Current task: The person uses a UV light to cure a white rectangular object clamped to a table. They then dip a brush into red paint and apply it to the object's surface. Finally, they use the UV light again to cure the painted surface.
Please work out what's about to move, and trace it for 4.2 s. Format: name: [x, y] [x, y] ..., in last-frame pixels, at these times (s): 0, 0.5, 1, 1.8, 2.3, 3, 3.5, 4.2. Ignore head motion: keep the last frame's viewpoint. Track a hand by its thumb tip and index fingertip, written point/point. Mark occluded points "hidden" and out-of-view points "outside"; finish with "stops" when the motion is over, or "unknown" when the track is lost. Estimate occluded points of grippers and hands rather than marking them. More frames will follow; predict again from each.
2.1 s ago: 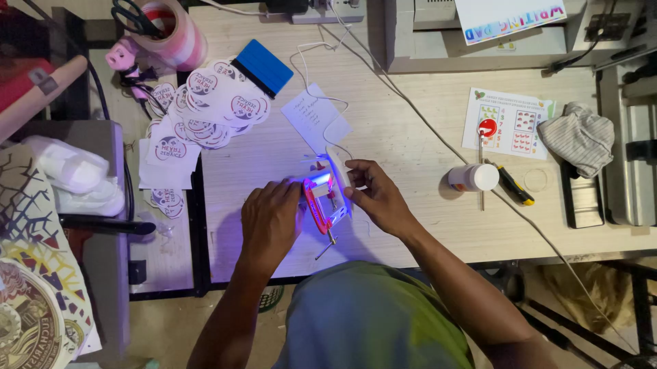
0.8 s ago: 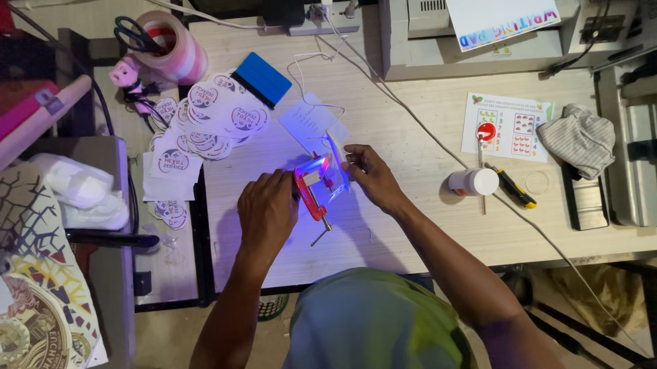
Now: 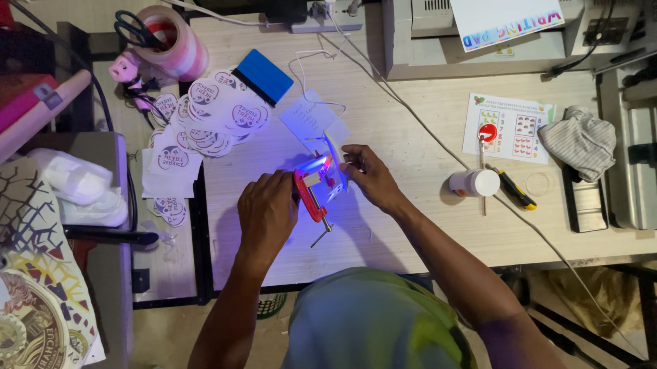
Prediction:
left hand: [291, 196]/[291, 185] [292, 194]/[292, 185] [292, 194]/[293, 182] [292, 193]/[293, 178] [292, 194]/[294, 180] [290, 195]/[291, 180] [281, 204]/[288, 183] [276, 218]/[288, 190]

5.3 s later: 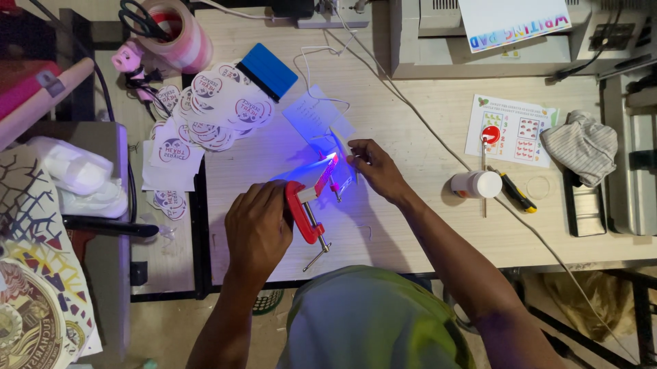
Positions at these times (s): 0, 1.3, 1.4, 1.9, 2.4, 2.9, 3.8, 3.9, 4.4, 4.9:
white paper pad with red edge held in red C-clamps: [311, 184] [312, 181] [312, 181] [313, 181] [314, 184] [312, 185] [301, 191] [300, 194] [307, 192] [310, 195]
small white UV lamp: [342, 149] [341, 151] [341, 151] [339, 158] [336, 159] [344, 161] [354, 147] [356, 144] [351, 146] [343, 156]
left hand: [279, 213]/[290, 186] [282, 206]/[291, 181] [284, 204]/[290, 183] [285, 204]/[287, 182] [292, 201]/[293, 179] [291, 204]/[290, 179] [267, 221]/[261, 206] [270, 224]/[263, 209] [286, 224]/[278, 206] [297, 217]/[288, 196]
right hand: [349, 158]/[349, 147] [350, 160]/[349, 146] [350, 162]/[349, 146] [347, 172]/[346, 150] [344, 180]/[345, 154] [350, 175]/[351, 152] [362, 165]/[366, 140] [364, 162]/[369, 135] [355, 163]/[364, 140] [346, 177]/[358, 148]

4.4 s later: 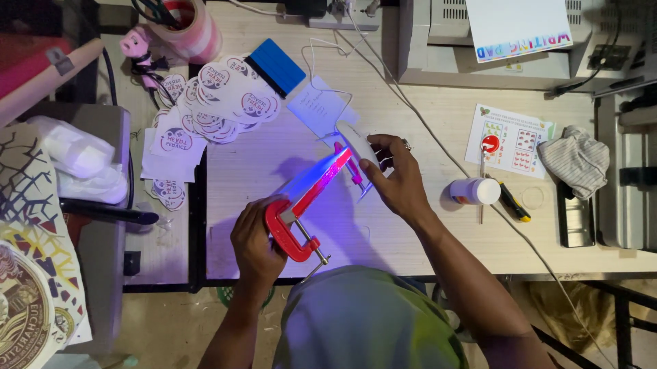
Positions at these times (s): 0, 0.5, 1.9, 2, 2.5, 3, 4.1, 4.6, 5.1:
left hand: [290, 219]/[284, 200] [301, 212]/[294, 191] [305, 213]/[302, 191] [304, 216]/[298, 193] [300, 218]/[295, 196] [301, 218]/[294, 198] [303, 210]/[295, 188] [303, 204]/[302, 184] [304, 205]/[300, 184]
right hand: [362, 163]/[371, 142] [353, 176]/[366, 149] [361, 166]/[373, 141] [363, 162]/[376, 139] [370, 152]/[382, 134] [370, 151]/[381, 132] [365, 154]/[376, 133] [362, 164]/[373, 138] [361, 169]/[372, 141]

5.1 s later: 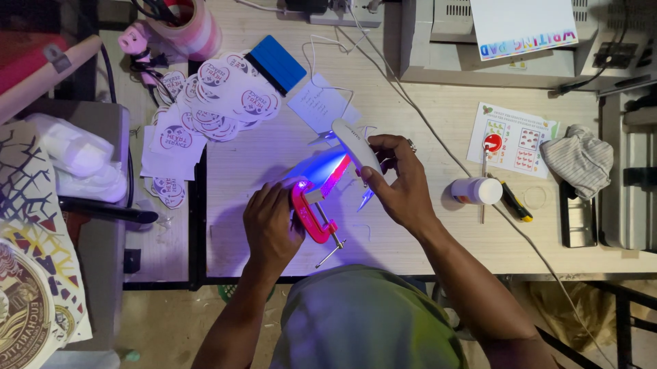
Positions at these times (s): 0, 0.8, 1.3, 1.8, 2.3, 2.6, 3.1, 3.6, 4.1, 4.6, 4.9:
small white UV lamp: [356, 148] [376, 142] [375, 138] [373, 136] [374, 135] [370, 136] [368, 139] [362, 139] [359, 142] [355, 145] [354, 147]
right hand: [362, 169]/[373, 142] [387, 149]/[391, 133] [384, 141]/[387, 129] [381, 137]/[387, 126] [380, 138]/[387, 126] [377, 142]/[386, 128] [374, 148]/[382, 132] [370, 154]/[378, 135] [367, 160]/[375, 139] [365, 166]/[372, 143] [364, 170]/[370, 144]

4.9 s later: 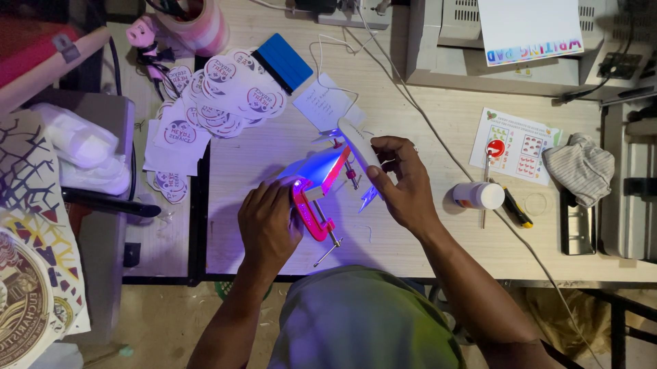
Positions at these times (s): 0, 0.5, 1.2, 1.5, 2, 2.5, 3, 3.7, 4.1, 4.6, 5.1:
small white UV lamp: [359, 147] [355, 150] [365, 140] [369, 136] [370, 134] [370, 134] [371, 132] [369, 131] [366, 131] [367, 130] [392, 104]
left hand: [298, 205]/[298, 182] [295, 207]/[298, 181] [298, 209]/[300, 187] [300, 211]/[298, 191] [301, 210]/[298, 191] [301, 208]/[297, 189] [301, 211]/[298, 190] [301, 210]/[298, 190] [301, 211]/[296, 188] [300, 214]/[297, 189] [288, 206]/[281, 188]
right hand: [369, 170]/[375, 144] [365, 172]/[372, 146] [371, 156]/[380, 138] [374, 149]/[384, 135] [373, 149]/[383, 133] [374, 151]/[383, 136] [377, 148]/[389, 132] [372, 144]/[385, 130] [370, 147]/[385, 129] [373, 146]/[386, 134] [388, 118]/[410, 104]

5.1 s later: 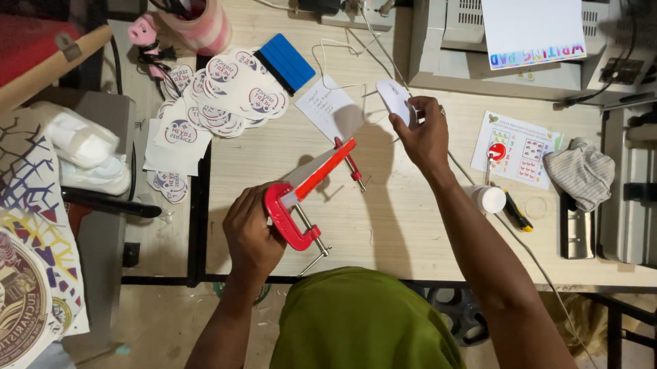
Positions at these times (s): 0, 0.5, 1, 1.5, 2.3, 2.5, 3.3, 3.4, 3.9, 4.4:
white paper pad with red edge held in red C-clamps: [315, 177] [286, 189] [289, 194] [315, 202] [373, 237] [363, 221] [371, 200] [372, 197] [378, 189] [375, 183]
white paint jar lid: [494, 200] [494, 200] [494, 200] [491, 200] [486, 232] [456, 242] [439, 217] stops
left hand: [289, 204]/[282, 186] [255, 226]/[242, 212] [256, 231]/[249, 217] [281, 233]/[273, 224] [334, 264]/[331, 251] [326, 253]/[323, 238] [341, 235]/[335, 224] [341, 233]/[335, 220] [349, 221]/[341, 209] [339, 213]/[339, 196]
right hand: [391, 117]/[413, 102] [379, 121]/[398, 104] [379, 121]/[406, 99] [466, 205]/[493, 178] [478, 231]/[486, 213] [440, 242]/[453, 227] [461, 203]/[470, 195] [466, 204]/[471, 196] [476, 207]/[477, 198] [470, 208]/[472, 199]

